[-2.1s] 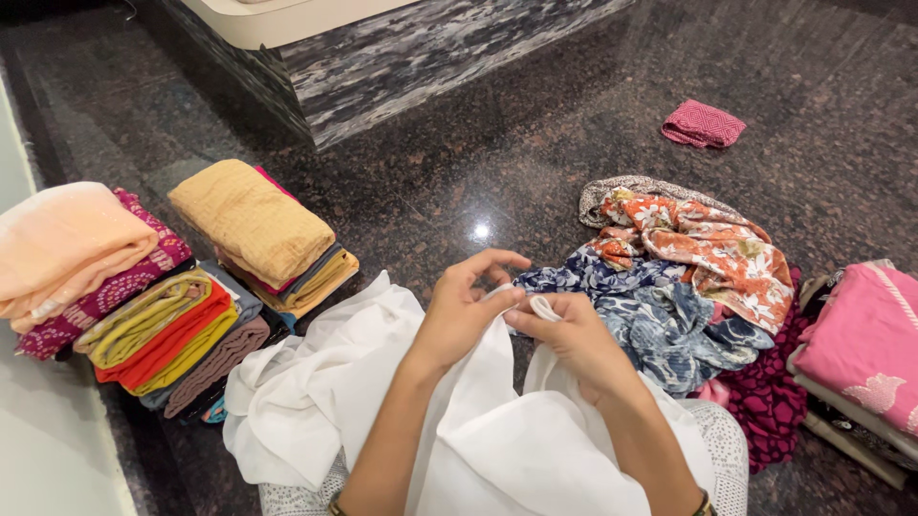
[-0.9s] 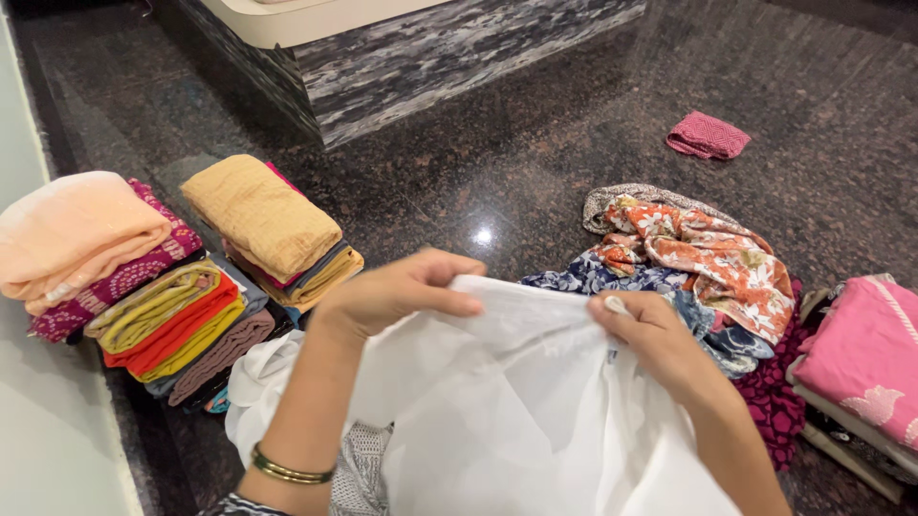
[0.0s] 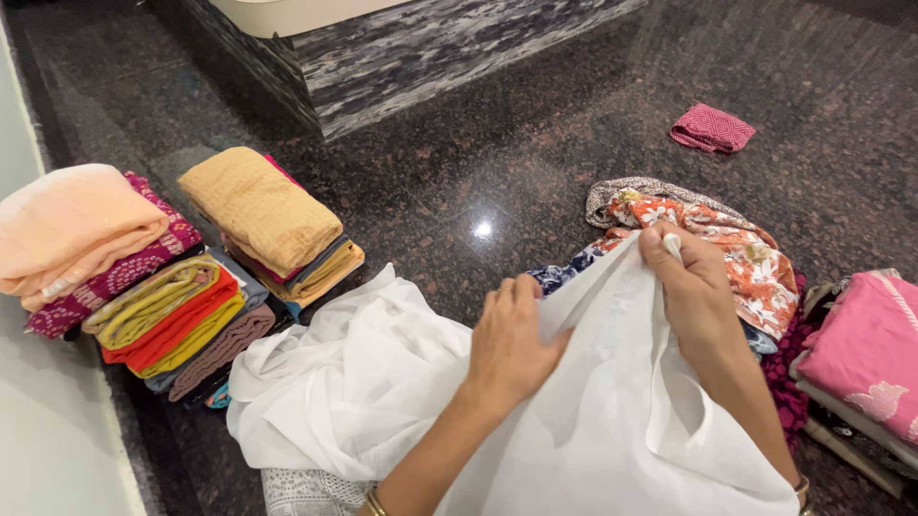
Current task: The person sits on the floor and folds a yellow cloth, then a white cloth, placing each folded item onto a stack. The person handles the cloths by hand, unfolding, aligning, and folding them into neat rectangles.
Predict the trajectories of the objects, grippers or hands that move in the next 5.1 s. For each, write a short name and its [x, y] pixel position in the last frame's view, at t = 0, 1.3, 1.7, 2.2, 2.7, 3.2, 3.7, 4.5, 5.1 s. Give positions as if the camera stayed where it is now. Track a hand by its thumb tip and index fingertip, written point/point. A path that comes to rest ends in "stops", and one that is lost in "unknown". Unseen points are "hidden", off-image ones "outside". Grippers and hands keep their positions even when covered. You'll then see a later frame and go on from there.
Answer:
white cloth: [559, 416] [545, 400] [542, 395] [501, 407] [514, 389] [534, 405] [559, 388] [517, 406] [549, 372]
left hand: [570, 329]/[536, 296] [400, 269]/[417, 288] [394, 259]/[402, 279] [519, 299]/[515, 304] [442, 276]/[436, 276] [539, 305]/[535, 287] [461, 345]/[458, 346] [531, 298]/[519, 294] [375, 282]/[378, 279]
right hand: [648, 232]/[643, 268] [646, 300]/[640, 306] [677, 283]/[650, 299] [552, 297]/[545, 305] [599, 285]/[593, 295] [605, 278]/[608, 312] [704, 246]/[692, 263] [552, 306]/[545, 314] [722, 279]/[699, 277]

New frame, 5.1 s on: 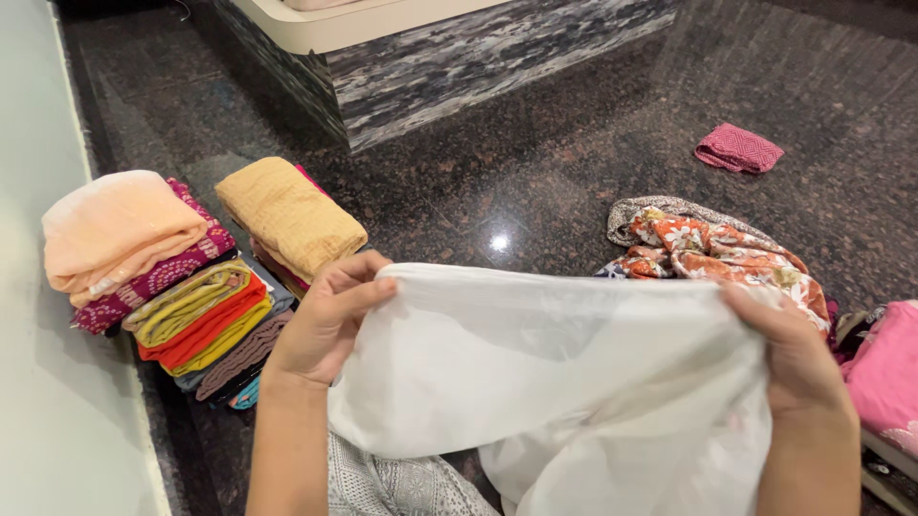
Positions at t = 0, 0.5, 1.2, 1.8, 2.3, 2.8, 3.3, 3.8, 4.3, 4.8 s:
white cloth: [559, 380] [518, 419] [552, 392] [562, 376] [531, 419] [533, 428] [534, 403] [534, 409] [536, 387] [531, 388]
left hand: [393, 286]/[395, 284] [512, 310]/[512, 301] [514, 316]/[508, 294] [390, 258]/[372, 195] [525, 324]/[539, 317] [487, 362]/[484, 366] [458, 300]/[454, 310] [526, 324]/[517, 315] [441, 295]/[441, 291] [433, 284]/[438, 290]
right hand: [733, 292]/[710, 290] [581, 309]/[597, 322] [646, 298]/[640, 289] [738, 281]/[751, 296] [581, 314]/[574, 342] [633, 297]/[640, 329] [640, 309]/[651, 308] [604, 313]/[598, 307] [642, 290]/[641, 295] [562, 263]/[584, 245]

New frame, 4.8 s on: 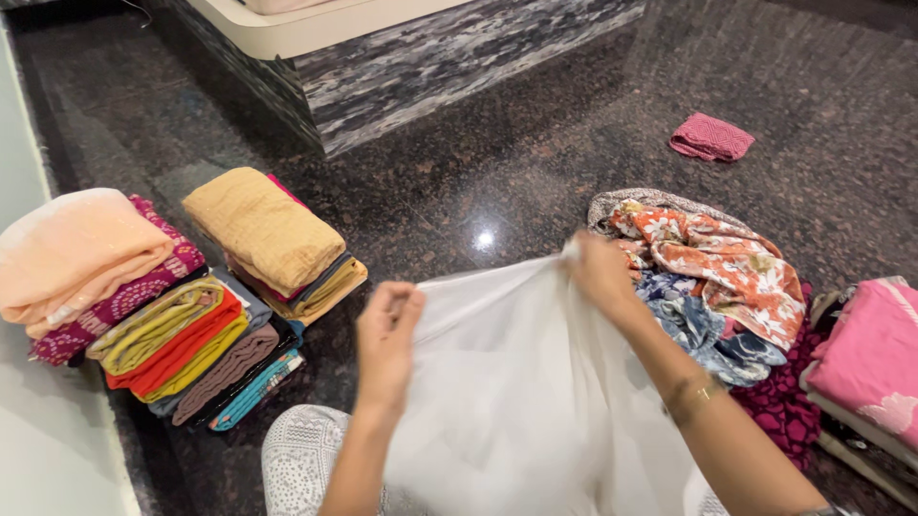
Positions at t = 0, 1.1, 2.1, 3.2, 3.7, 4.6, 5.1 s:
white cloth: [524, 394] [557, 364] [558, 364] [523, 381] [492, 428] [493, 429] [485, 431]
left hand: [418, 294]/[423, 300] [535, 384]/[535, 376] [551, 400]/[536, 381] [385, 399]/[390, 390] [323, 393]/[328, 384] [298, 354]/[301, 350] [285, 361]/[288, 355]
right hand: [550, 263]/[571, 243] [560, 384]/[565, 371] [559, 405]/[554, 367] [450, 413]/[445, 377] [465, 399]/[466, 391] [477, 400]/[494, 380] [466, 406]/[470, 401]

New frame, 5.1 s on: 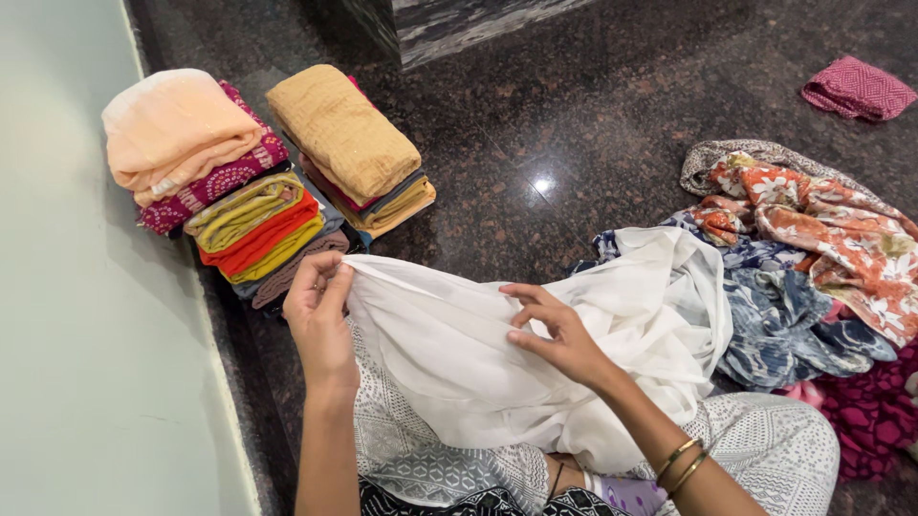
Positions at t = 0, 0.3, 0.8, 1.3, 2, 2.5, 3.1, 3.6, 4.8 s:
white cloth: [531, 365] [530, 342] [533, 344] [526, 356] [529, 358] [528, 359] [510, 358] [466, 296] [623, 345]
left hand: [344, 266]/[347, 262] [344, 238]/[346, 236] [376, 219]/[381, 216] [375, 231]/[380, 228] [364, 251]/[371, 241] [390, 237]/[397, 244] [406, 228]/[411, 227] [208, 128]/[225, 133] [416, 229]/[419, 228]
right hand: [513, 340]/[517, 336] [581, 305]/[585, 299] [643, 303]/[635, 286] [627, 288]/[636, 283] [647, 297]/[634, 299] [550, 304]/[548, 304] [542, 366]/[540, 357] [769, 236]/[764, 215] [617, 387]/[626, 364]

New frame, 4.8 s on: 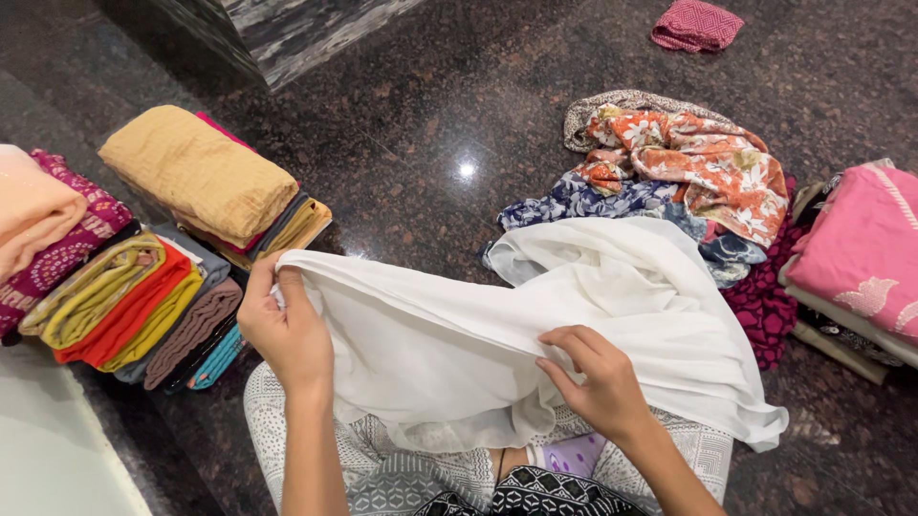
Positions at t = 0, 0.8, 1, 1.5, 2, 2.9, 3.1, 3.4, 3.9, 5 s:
white cloth: [531, 322] [526, 333] [525, 328] [522, 334] [509, 337] [534, 362] [542, 367] [571, 285] [445, 325] [529, 338]
left hand: [289, 258]/[296, 255] [289, 266]/[298, 264] [284, 267]/[294, 264] [289, 269]/[298, 261] [286, 274]/[296, 271] [441, 303]/[440, 285] [526, 325]/[515, 315] [527, 296]/[530, 289] [245, 204]/[255, 197] [422, 281]/[425, 275]
right hand: [540, 362]/[543, 338] [542, 363]/[545, 349] [568, 354]/[564, 343] [588, 330]/[592, 327] [599, 311]/[606, 310] [518, 309]/[517, 307] [523, 320]/[520, 316] [552, 329]/[552, 301] [664, 283]/[640, 256] [580, 357]/[593, 337]

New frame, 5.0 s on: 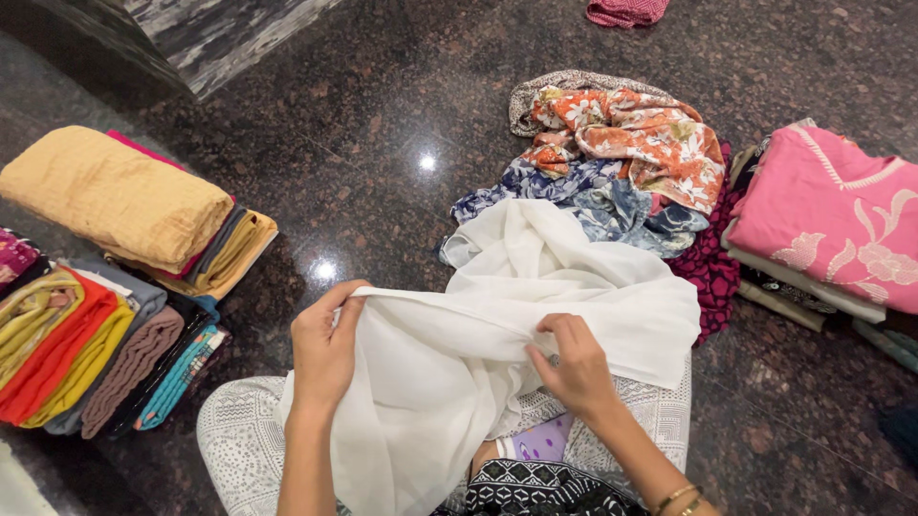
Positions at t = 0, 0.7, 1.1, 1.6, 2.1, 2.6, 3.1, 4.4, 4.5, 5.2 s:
white cloth: [480, 337] [475, 334] [476, 335] [473, 338] [464, 340] [472, 340] [493, 289] [416, 172] [371, 43] outside
left hand: [361, 293]/[365, 286] [355, 289]/[360, 282] [354, 291]/[360, 283] [339, 291]/[344, 282] [331, 295]/[336, 282] [368, 294]/[365, 274] [508, 315]/[510, 313] outside outside outside
right hand: [535, 348]/[545, 327] [559, 322]/[554, 311] [535, 325]/[539, 314] [570, 317]/[571, 310] [574, 309]/[579, 300] [531, 321]/[528, 327] [522, 325]/[528, 316] [545, 23]/[561, 16] outside outside

